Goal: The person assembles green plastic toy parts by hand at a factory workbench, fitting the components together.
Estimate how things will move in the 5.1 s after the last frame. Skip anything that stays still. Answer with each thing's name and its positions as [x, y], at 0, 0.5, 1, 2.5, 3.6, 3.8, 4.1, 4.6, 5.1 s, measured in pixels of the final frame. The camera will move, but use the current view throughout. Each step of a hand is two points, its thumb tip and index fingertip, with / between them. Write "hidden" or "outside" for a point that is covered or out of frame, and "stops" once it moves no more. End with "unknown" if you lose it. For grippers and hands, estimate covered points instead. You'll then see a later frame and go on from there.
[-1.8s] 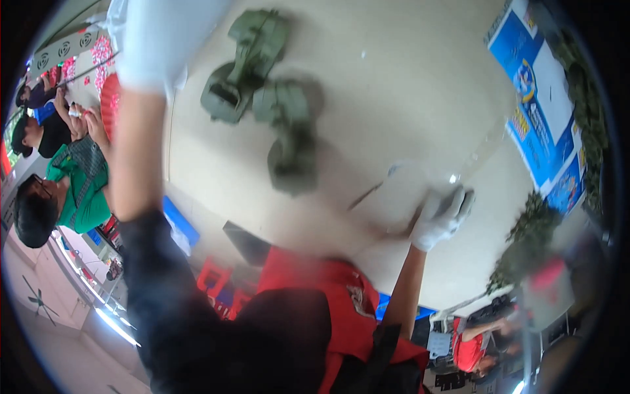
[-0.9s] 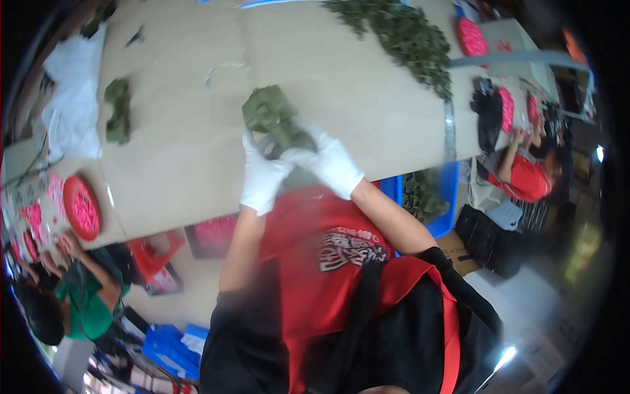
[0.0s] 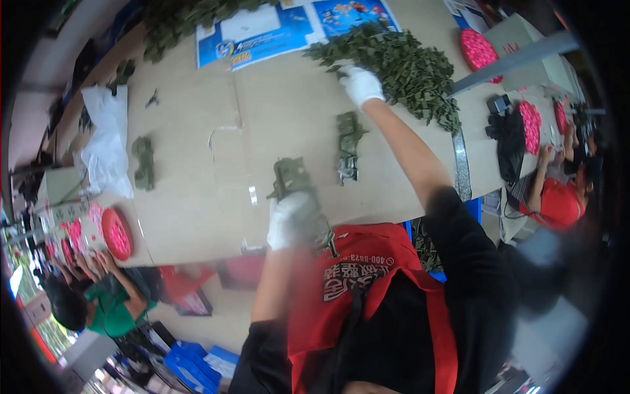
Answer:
green plastic toy body half: [298, 200] [337, 191] [325, 180] [315, 196] [299, 189] [299, 191] [285, 203] [298, 205] [306, 211]
green plastic toy body half: [348, 147] [348, 147] [348, 147] [348, 147] [348, 147] [344, 141] [335, 143] [338, 169] [306, 195]
small green plastic part: hidden [343, 70] [343, 70] [359, 208] hidden hidden hidden hidden hidden
left hand: [304, 198]/[304, 178] [346, 189]/[329, 161] [338, 184]/[317, 160] [334, 201]/[318, 176] [305, 192]/[302, 173] [298, 193]/[293, 175] [286, 203]/[278, 186] [289, 210]/[291, 184] [314, 208]/[297, 168]
right hand: [344, 82]/[347, 73] [345, 163]/[353, 160] [335, 167]/[336, 162] [357, 215]/[362, 204] [353, 154]/[356, 151] [336, 153]/[355, 143] [337, 160]/[350, 148] [337, 161]/[332, 145] [314, 196]/[306, 172]

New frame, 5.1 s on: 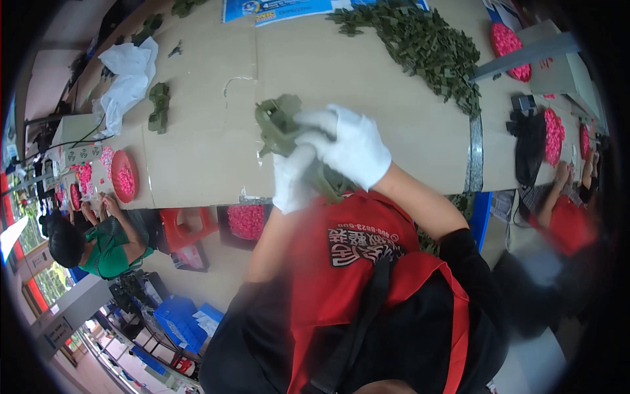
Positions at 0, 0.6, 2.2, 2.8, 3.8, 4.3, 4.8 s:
green plastic toy body half: [298, 153] [333, 157] [365, 183] [367, 183] [375, 183] [370, 178] [359, 193]
green plastic toy body half: [300, 138] [335, 145] [363, 169] [363, 169] [374, 169] [369, 166] [358, 183]
left hand: [305, 149]/[297, 114] [323, 184]/[312, 165] [369, 205]/[350, 169] [369, 196]/[360, 177] [377, 195]/[364, 149] [346, 206]/[332, 142] [338, 193]/[330, 165]
right hand: [308, 140]/[303, 116] [355, 170]/[352, 135] [372, 186]/[362, 141] [372, 174]/[365, 140] [381, 173]/[375, 139] [394, 172]/[391, 148] [398, 182]/[397, 163]

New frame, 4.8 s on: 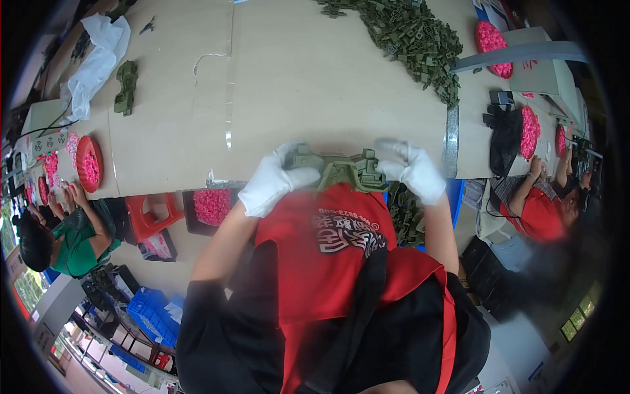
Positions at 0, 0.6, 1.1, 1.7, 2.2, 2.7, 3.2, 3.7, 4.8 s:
green plastic toy body half: [338, 173] [298, 169] [312, 150] [317, 150] [324, 146] [316, 147] [306, 151] [308, 109] [225, 133]
green plastic toy body half: [338, 163] [306, 167] [321, 152] [322, 152] [329, 148] [319, 151] [311, 153] [320, 105] [228, 121]
left hand: [316, 172]/[307, 143] [305, 190]/[302, 149] [311, 165]/[311, 124] [321, 167]/[323, 136] [324, 160]/[329, 134] [329, 153]/[335, 131] [309, 163]/[311, 138] [308, 161]/[274, 100] [229, 163]/[220, 125]
right hand: [379, 163]/[377, 144] [314, 184]/[306, 156] [320, 185]/[311, 153] [310, 178]/[321, 155] [316, 180]/[323, 148] [309, 173]/[318, 150] [302, 186]/[313, 157] [308, 110]/[305, 98] [208, 139]/[219, 111]

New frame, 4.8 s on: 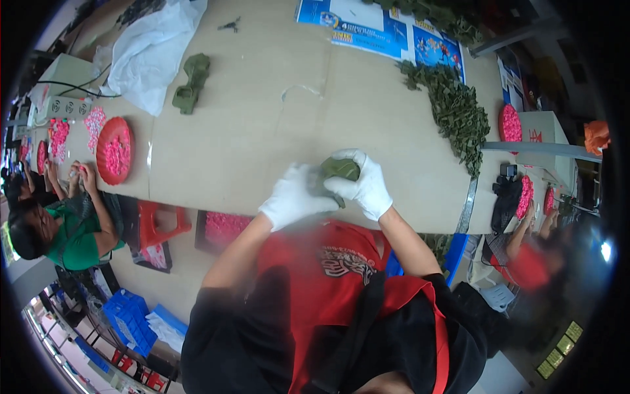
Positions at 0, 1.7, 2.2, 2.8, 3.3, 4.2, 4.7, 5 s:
green plastic toy body half: [189, 84] [189, 84] [210, 101] [325, 174] [365, 185] [373, 187] [391, 197] [400, 207]
green plastic toy body half: [197, 86] [197, 86] [218, 100] [335, 173] [374, 187] [379, 152] stops
left hand: [334, 207]/[319, 167] outside [221, 102]/[214, 102] [322, 190]/[319, 171] [363, 205]/[349, 181] [378, 186]/[371, 168] [393, 190]/[386, 170] [402, 198]/[394, 175]
right hand: [327, 183]/[336, 159] [323, 120]/[339, 103] [299, 120]/[313, 103] [327, 197]/[331, 162] [376, 206]/[365, 186] [403, 99]/[404, 92] [414, 173]/[407, 165] [420, 184]/[419, 174]

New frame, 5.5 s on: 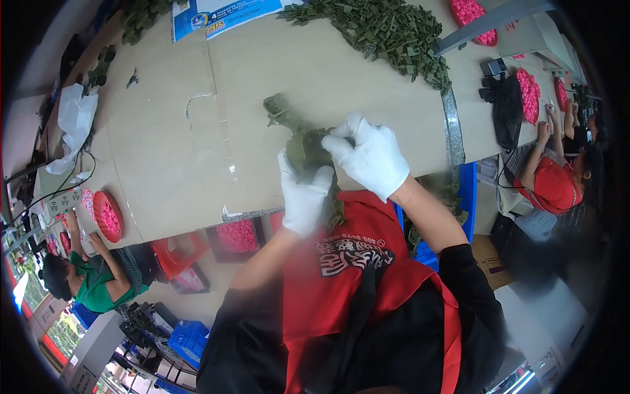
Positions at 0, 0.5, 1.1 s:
left hand: [327, 169]/[306, 141] [330, 166]/[308, 143] [327, 163]/[322, 141]
right hand: [332, 146]/[335, 137] [327, 140]/[336, 139] [384, 74]/[390, 73]

